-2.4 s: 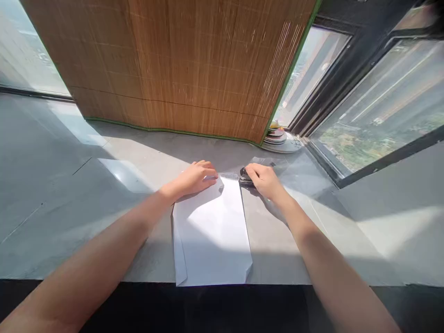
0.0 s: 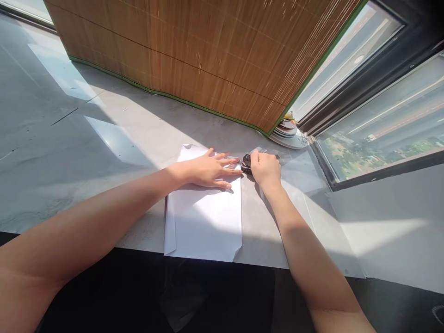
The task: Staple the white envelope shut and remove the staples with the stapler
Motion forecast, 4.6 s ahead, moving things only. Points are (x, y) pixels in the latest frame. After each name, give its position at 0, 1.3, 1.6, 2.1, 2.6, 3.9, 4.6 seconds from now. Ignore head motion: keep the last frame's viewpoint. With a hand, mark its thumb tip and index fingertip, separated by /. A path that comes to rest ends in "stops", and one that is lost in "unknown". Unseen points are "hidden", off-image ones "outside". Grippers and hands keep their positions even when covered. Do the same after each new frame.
white envelope: (204, 207) (204, 207) (204, 207) (204, 207) (204, 207) (220, 207) (270, 204)
black stapler with orange button: (253, 165) (251, 165) (260, 161) (261, 161) (261, 161) (231, 174) (284, 188)
left hand: (231, 190)/(243, 177) (228, 188)/(242, 175) (229, 188)/(240, 174) (231, 188)/(239, 170) (232, 154)/(234, 150) (182, 121)/(187, 133) (183, 123)/(188, 134)
right hand: (255, 150)/(250, 164) (253, 149)/(247, 160) (266, 142)/(261, 159) (260, 143)/(260, 161) (253, 163)/(254, 155) (232, 188)/(223, 175) (287, 166)/(286, 170)

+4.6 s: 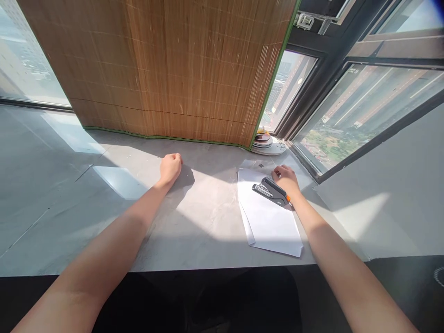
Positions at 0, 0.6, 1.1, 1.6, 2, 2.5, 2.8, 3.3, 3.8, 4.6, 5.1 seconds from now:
white envelope: (268, 210) (258, 210) (146, 216) (135, 217) (143, 215) stops
black stapler with orange button: (271, 191) (271, 191) (271, 191) (271, 191) (158, 185) (155, 186) (155, 185) (156, 187) (157, 187) (152, 186) (153, 171)
left hand: (178, 157)/(183, 165) (174, 154)/(179, 161) (95, 167)/(103, 174) (127, 172)/(132, 177) (132, 176)/(139, 174) (121, 177)/(130, 172) (121, 177)/(131, 172) (124, 177)/(135, 172) (124, 179)/(134, 172) (103, 165)/(116, 160) (105, 154)/(137, 156)
right hand: (272, 172)/(273, 176) (253, 173)/(250, 169) (162, 169)/(160, 159) (153, 164)/(150, 161) (167, 195)/(164, 190) (168, 184)/(158, 185) (159, 198)/(157, 193) (171, 188)/(157, 186) (169, 185)/(157, 186) (152, 193)/(149, 185) (158, 181)/(139, 181)

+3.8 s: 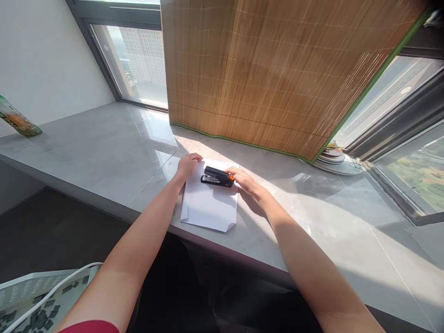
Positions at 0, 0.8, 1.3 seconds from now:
black stapler with orange button: (218, 177) (217, 175) (221, 162)
left hand: (195, 164)/(202, 160) (189, 150)/(197, 148) (191, 142)/(213, 148)
right hand: (232, 176)/(220, 175) (220, 180)/(217, 173) (231, 171)/(218, 168)

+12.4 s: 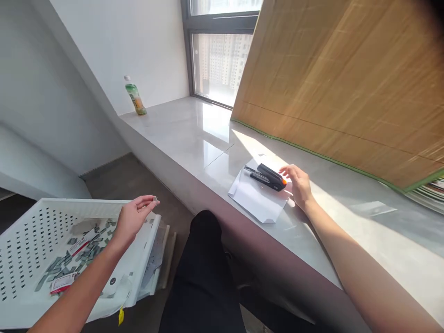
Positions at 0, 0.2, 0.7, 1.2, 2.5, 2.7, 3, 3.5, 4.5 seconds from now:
black stapler with orange button: (269, 177) (267, 176) (277, 180) (277, 180) (288, 173) stops
small strip of silver staples: (157, 202) (196, 188) (252, 150) (274, 150) stops
left hand: (157, 202)/(154, 200) (192, 186)/(192, 181) (242, 154)/(243, 152) (254, 149)/(253, 144) (278, 151)/(281, 153) (279, 152)/(285, 153) (278, 167)/(282, 158) (277, 170)/(279, 163) (271, 168)/(271, 163)
right hand: (282, 170)/(277, 175) (268, 186)/(267, 175) (282, 189)/(282, 186) (280, 189)/(282, 186) (287, 175)/(285, 169) stops

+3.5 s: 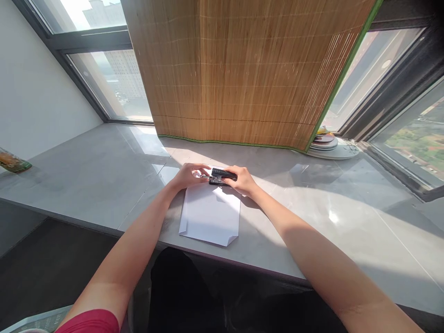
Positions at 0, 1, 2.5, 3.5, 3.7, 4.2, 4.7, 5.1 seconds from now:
white envelope: (211, 207) (211, 207) (216, 209) (254, 212) stops
black stapler with orange button: (223, 177) (223, 177) (212, 187) (250, 189) (250, 189) (253, 186) (260, 187) (260, 188)
small strip of silver staples: (191, 166) (191, 166) (191, 166) (202, 163) (208, 163) (206, 157) stops
left hand: (210, 180)/(211, 171) (204, 180)/(204, 174) (180, 161)/(182, 165) (197, 162)/(202, 163) (203, 161)/(208, 162) (229, 171)/(236, 171) stops
right hand: (223, 179)/(220, 174) (223, 179)/(220, 174) (214, 194)/(208, 184) (254, 195)/(249, 190) (254, 194)/(249, 188) (256, 192)/(251, 186) (273, 187)/(261, 182) (280, 191)/(263, 184)

